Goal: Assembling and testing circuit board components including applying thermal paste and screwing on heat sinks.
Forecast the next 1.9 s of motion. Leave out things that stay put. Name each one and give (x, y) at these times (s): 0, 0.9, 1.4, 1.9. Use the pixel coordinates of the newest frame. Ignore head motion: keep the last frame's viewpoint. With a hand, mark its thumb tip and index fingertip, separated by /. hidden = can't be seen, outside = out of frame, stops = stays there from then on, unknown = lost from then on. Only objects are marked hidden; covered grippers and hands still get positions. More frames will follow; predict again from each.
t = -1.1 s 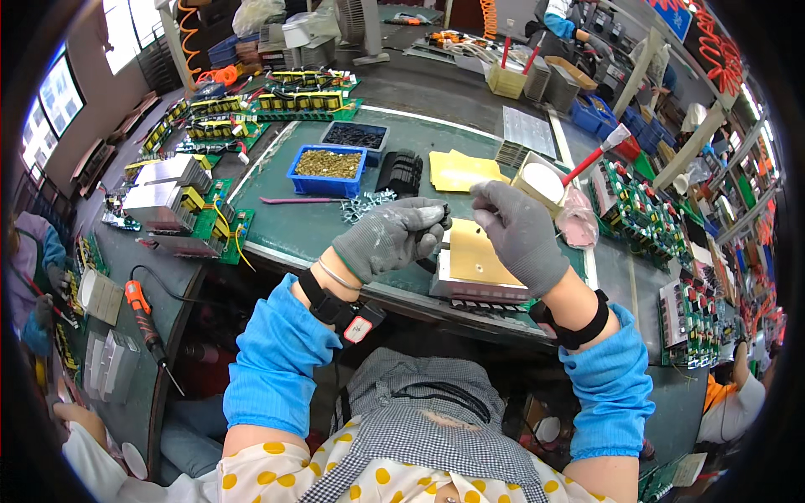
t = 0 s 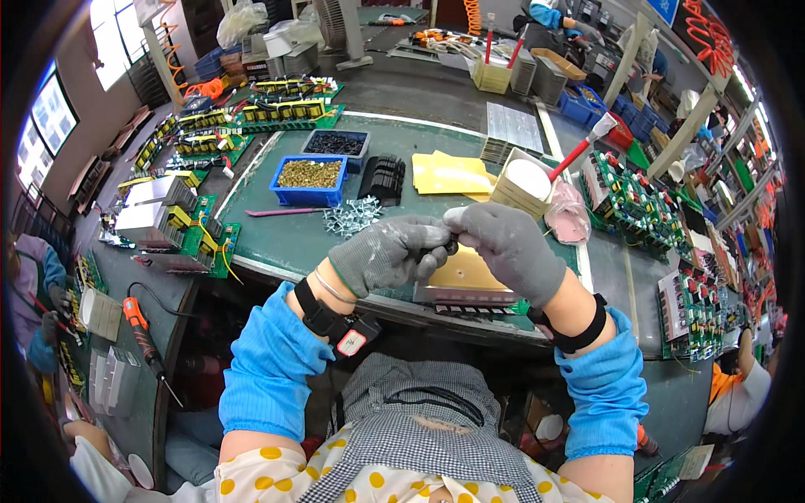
bunch of small black plastic bushings: (449, 246) (451, 234) (413, 211) hidden
small black plastic bushing: hidden (459, 227) (498, 238) hidden
left hand: (438, 228)/(449, 233) (440, 220)/(457, 216) (402, 201)/(419, 196) (395, 206)/(411, 202)
right hand: (462, 239)/(451, 217) (469, 217)/(468, 203) (505, 233)/(500, 227) (497, 233)/(495, 233)

